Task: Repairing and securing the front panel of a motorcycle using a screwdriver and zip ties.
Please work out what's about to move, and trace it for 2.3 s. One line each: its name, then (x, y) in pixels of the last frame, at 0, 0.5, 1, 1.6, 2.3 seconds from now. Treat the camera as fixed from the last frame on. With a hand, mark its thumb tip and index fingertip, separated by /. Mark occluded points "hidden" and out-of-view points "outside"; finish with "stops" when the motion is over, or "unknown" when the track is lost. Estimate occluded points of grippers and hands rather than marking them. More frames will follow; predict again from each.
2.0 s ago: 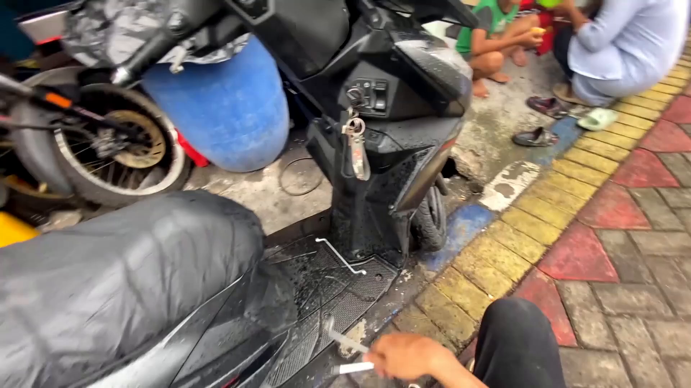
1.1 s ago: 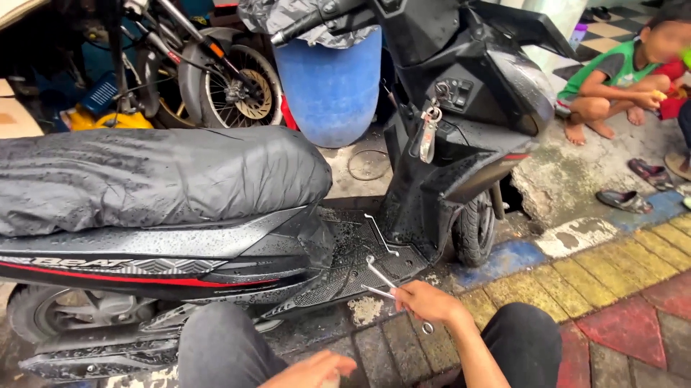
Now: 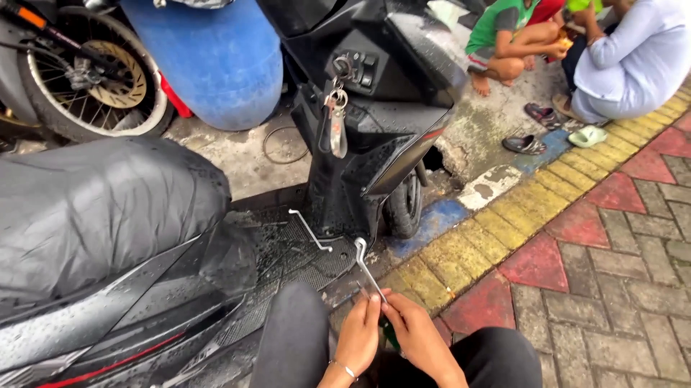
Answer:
green-handled screwdriver: (383, 321) (333, 296) (361, 278) (331, 263) (297, 263)
silver offset ring wrench: (381, 295) (388, 285) (318, 257) (308, 245) (299, 226)
left hand: (375, 296)/(391, 292) (352, 276)/(340, 296) (345, 287)/(346, 294) (330, 269)/(328, 276) (287, 227)/(307, 236)
right hand: (380, 303)/(371, 308) (396, 300)/(394, 289) (321, 269)/(321, 258) (323, 269)/(319, 258) (299, 287)/(304, 290)

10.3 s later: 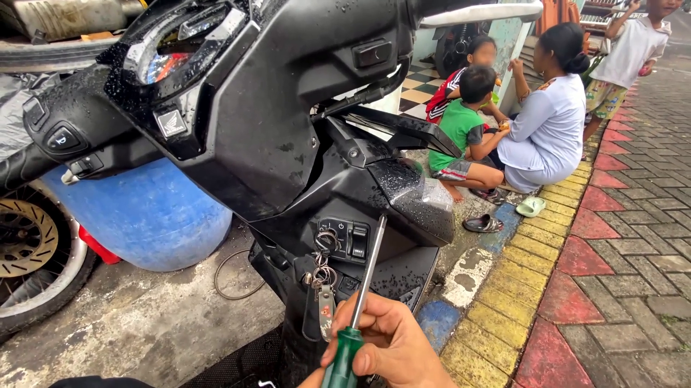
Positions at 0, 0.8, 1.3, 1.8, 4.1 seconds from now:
green-handled screwdriver: (352, 330) (369, 327) (349, 326) (354, 326) (372, 332)
right hand: (357, 363)/(336, 329) (377, 345)/(343, 319) (355, 350)/(330, 321) (364, 350)/(331, 306) (378, 300)/(363, 296)

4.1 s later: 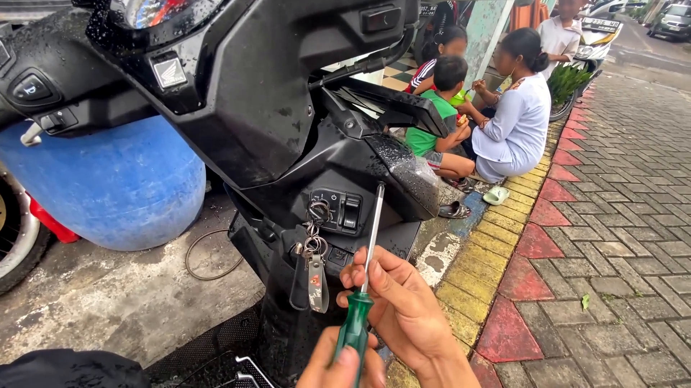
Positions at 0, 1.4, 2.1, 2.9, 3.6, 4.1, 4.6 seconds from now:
green-handled screwdriver: (362, 296) (361, 297) (363, 298) (354, 298) (345, 312) (342, 318) (335, 317)
right hand: (371, 264)/(355, 262) (378, 305)/(332, 271) (363, 310)/(317, 288) (344, 314)/(332, 276) (451, 219)/(375, 192) (455, 222)/(383, 193) (449, 227)/(386, 193)

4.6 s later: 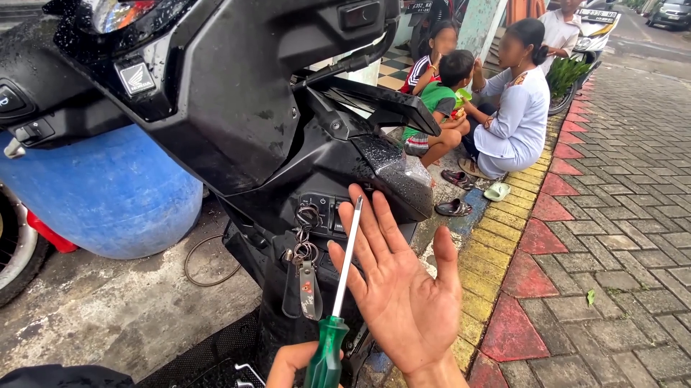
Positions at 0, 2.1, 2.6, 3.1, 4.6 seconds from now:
green-handled screwdriver: (335, 319) hidden hidden hidden outside
small panel screw: hidden (357, 186) (362, 187) (342, 205) hidden
right hand: (439, 227)/(375, 194) (371, 189)/(359, 182) (375, 187)/(366, 187) (344, 212)/(340, 206) outside

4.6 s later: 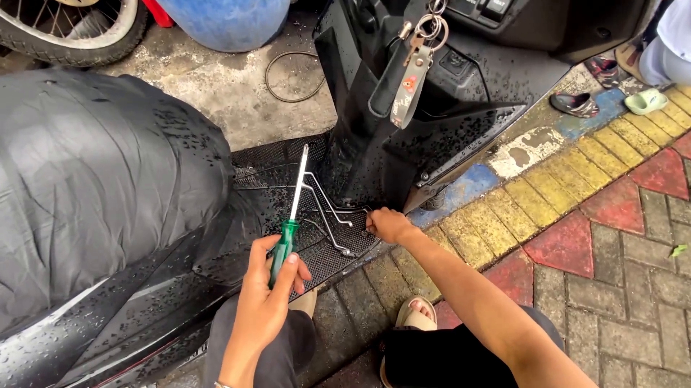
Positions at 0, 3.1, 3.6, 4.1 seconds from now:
green-handled screwdriver: (290, 223) (515, 149) (508, 150) (515, 141)
right hand: (373, 229)/(369, 231) (506, 155)/(479, 170) (502, 159)/(473, 146) (518, 140)/(485, 152)

